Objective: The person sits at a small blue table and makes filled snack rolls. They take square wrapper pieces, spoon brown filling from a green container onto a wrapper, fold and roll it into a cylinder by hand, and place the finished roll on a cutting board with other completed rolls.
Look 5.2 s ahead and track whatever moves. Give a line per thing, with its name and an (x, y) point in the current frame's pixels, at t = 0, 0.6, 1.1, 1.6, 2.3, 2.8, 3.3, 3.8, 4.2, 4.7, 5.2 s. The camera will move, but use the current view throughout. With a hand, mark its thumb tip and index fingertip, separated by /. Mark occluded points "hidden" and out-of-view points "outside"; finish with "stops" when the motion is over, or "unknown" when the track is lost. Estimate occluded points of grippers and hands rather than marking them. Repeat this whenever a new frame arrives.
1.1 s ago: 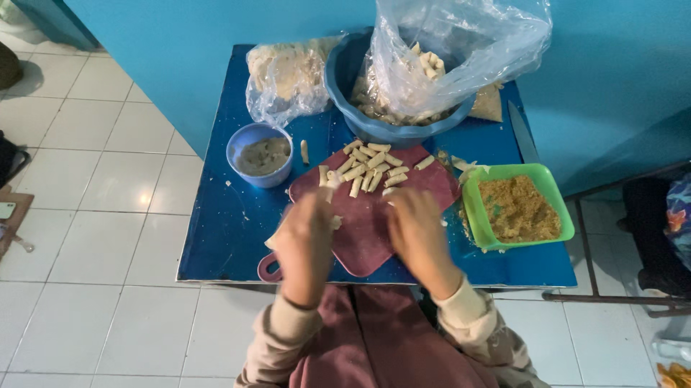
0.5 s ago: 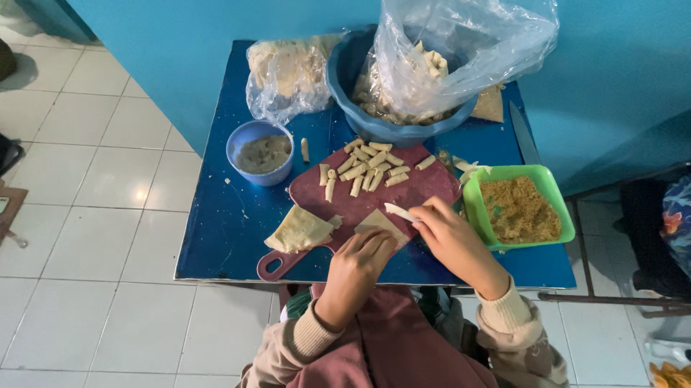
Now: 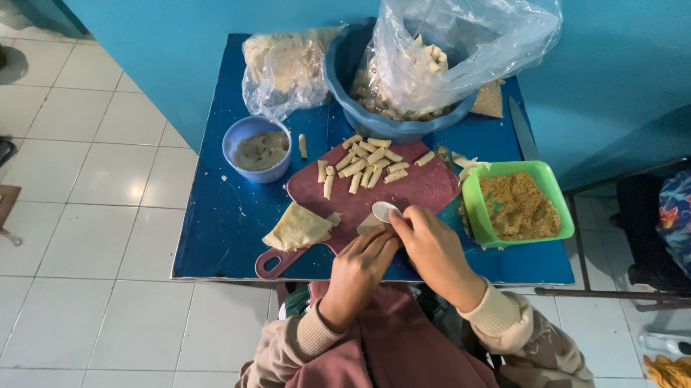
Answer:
white plastic spoon: (389, 213) (390, 206) (394, 205) (398, 203) (408, 200) stops
left hand: (389, 255)/(396, 239) (390, 254)/(397, 238) (390, 253)/(396, 239) (396, 251)/(396, 238) (386, 247)/(388, 234) (381, 242)/(379, 229) (348, 234)/(338, 217) (365, 235)/(350, 220) (366, 240)/(345, 212) (369, 244)/(349, 213) (371, 238)/(356, 215)
right hand: (405, 233)/(391, 210) (411, 224)/(390, 207) (409, 223)/(394, 205) (421, 230)/(412, 213) (420, 211)/(421, 197) (499, 200)/(509, 207) (484, 211)/(483, 208) (513, 194)/(511, 198) (380, 230)/(381, 222) (374, 242)/(376, 231) (395, 236)/(400, 226)

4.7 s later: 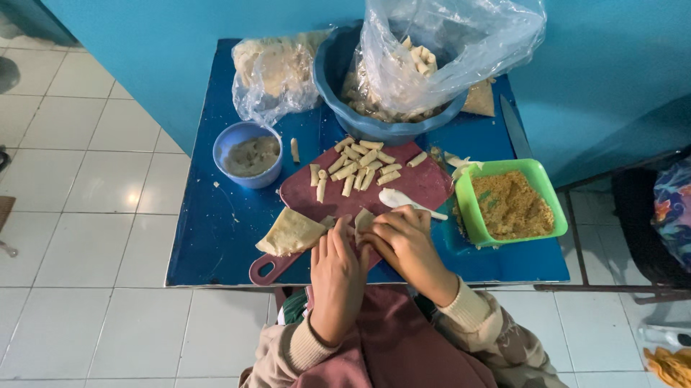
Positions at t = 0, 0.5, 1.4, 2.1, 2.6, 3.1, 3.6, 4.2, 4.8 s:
left hand: (365, 245)/(344, 215) (367, 239)/(351, 217) (367, 245)/(367, 228) (367, 244)/(366, 226) (365, 253)/(364, 243) (372, 237)/(362, 229) (360, 240)/(364, 229) (365, 229)/(364, 222) (360, 234)/(362, 214)
right hand: (370, 243)/(371, 232) (390, 236)/(396, 226) (387, 232)/(397, 222) (383, 239)/(378, 228) (385, 244)/(375, 233) (377, 231)/(376, 224) (383, 237)/(382, 228) (385, 229)/(379, 216) (381, 228)/(375, 215)

